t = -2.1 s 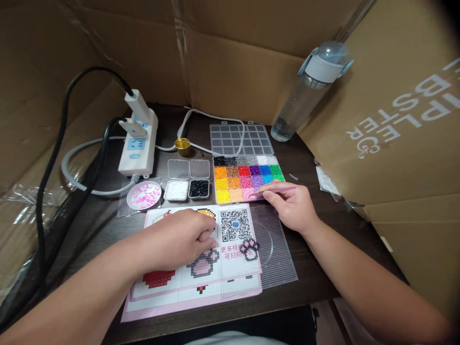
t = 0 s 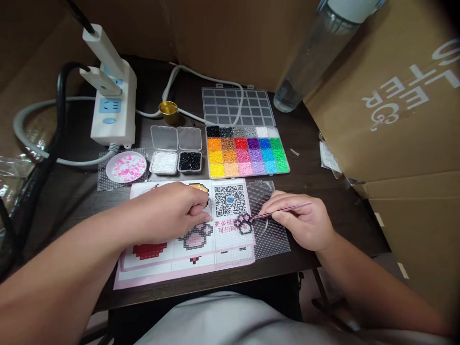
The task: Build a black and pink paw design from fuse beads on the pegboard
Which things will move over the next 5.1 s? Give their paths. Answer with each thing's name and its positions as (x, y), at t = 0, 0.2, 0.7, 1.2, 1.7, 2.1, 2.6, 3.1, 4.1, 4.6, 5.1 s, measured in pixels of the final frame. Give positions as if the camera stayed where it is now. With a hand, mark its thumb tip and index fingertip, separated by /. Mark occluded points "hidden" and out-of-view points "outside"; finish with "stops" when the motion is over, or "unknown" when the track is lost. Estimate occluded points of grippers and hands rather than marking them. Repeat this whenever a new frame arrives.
pink tweezers: (281, 210) (281, 210) (280, 211) (280, 212) (288, 193) (278, 160) (268, 166) (268, 166) (271, 164) (296, 208) (284, 212)
right hand: (270, 212)/(260, 216) (268, 213)/(260, 218) (269, 215)/(262, 220) (270, 216)/(262, 221) (281, 195)/(271, 198) (265, 158)/(257, 162) (258, 164)/(250, 168) (256, 164)/(247, 171) (261, 163)/(253, 166) (280, 205)/(271, 211) (272, 213)/(264, 218)

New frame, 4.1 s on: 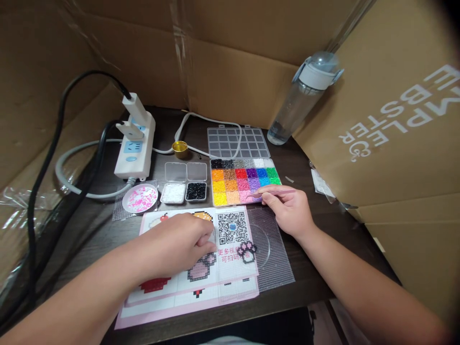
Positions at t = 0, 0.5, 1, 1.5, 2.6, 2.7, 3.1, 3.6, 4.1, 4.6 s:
pink tweezers: (270, 194) (295, 236) (286, 240) stops
right hand: (261, 192)/(254, 195) (281, 233)/(272, 239) (275, 240)/(267, 246) (274, 242)/(266, 247) stops

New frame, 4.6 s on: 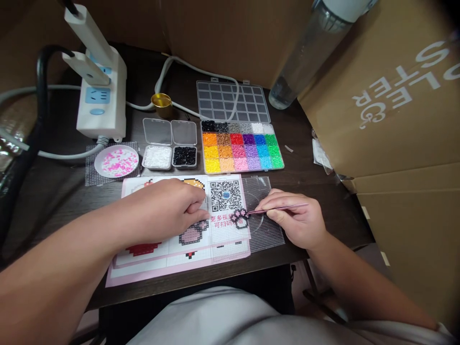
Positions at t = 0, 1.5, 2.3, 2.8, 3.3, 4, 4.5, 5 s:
pink tweezers: (278, 208) (264, 162) (266, 161) (290, 162) (279, 205) (281, 210) stops
right hand: (265, 211)/(258, 213) (253, 161)/(246, 164) (256, 161)/(248, 164) (273, 163)/(266, 165) (267, 206)/(259, 211) (269, 213)/(261, 217) stops

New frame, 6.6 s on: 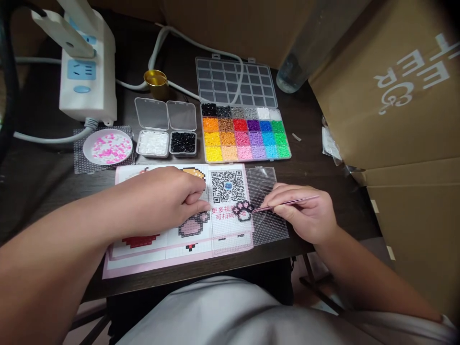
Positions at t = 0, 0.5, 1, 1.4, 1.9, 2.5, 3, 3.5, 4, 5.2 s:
pink tweezers: (286, 203) (285, 204) (284, 205) (284, 205) (284, 205) (284, 205) (284, 204) (284, 204) (284, 204) (281, 213)
right hand: (270, 208)/(266, 211) (270, 208)/(264, 213) (271, 209)/(264, 212) (270, 210)/(263, 213) (270, 209)/(264, 212) (270, 209)/(264, 214) (270, 208)/(266, 214) (270, 209)/(265, 213) (270, 209)/(263, 213) (261, 219)/(253, 221)

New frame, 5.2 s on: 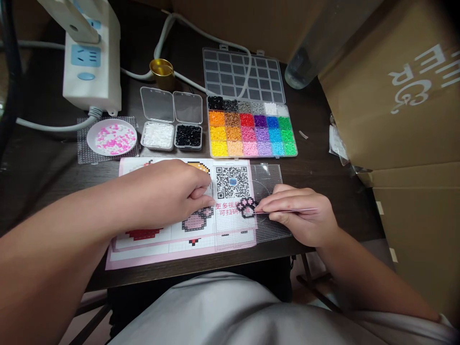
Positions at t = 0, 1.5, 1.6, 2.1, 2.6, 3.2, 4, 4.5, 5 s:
pink tweezers: (287, 211) (291, 197) (292, 197) (290, 198) (290, 198) (307, 176) (277, 147) stops
right hand: (265, 216)/(258, 217) (277, 200)/(271, 200) (277, 199)/(272, 200) (274, 201)/(269, 202) (274, 201)/(269, 203) (299, 178)/(293, 175) (265, 146)/(257, 146) stops

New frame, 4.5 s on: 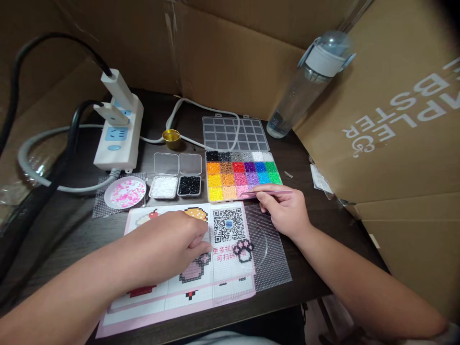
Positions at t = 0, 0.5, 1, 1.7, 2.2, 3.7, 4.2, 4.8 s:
pink tweezers: (266, 193) (268, 191) (296, 203) (287, 240) (287, 240) (287, 241) (288, 237) (276, 187)
right hand: (256, 192)/(250, 193) (257, 191)/(251, 193) (282, 201)/(275, 200) (274, 241)/(266, 247) (273, 240)/(265, 246) (272, 241)/(264, 246) (275, 240)/(268, 243) (264, 184)/(258, 187)

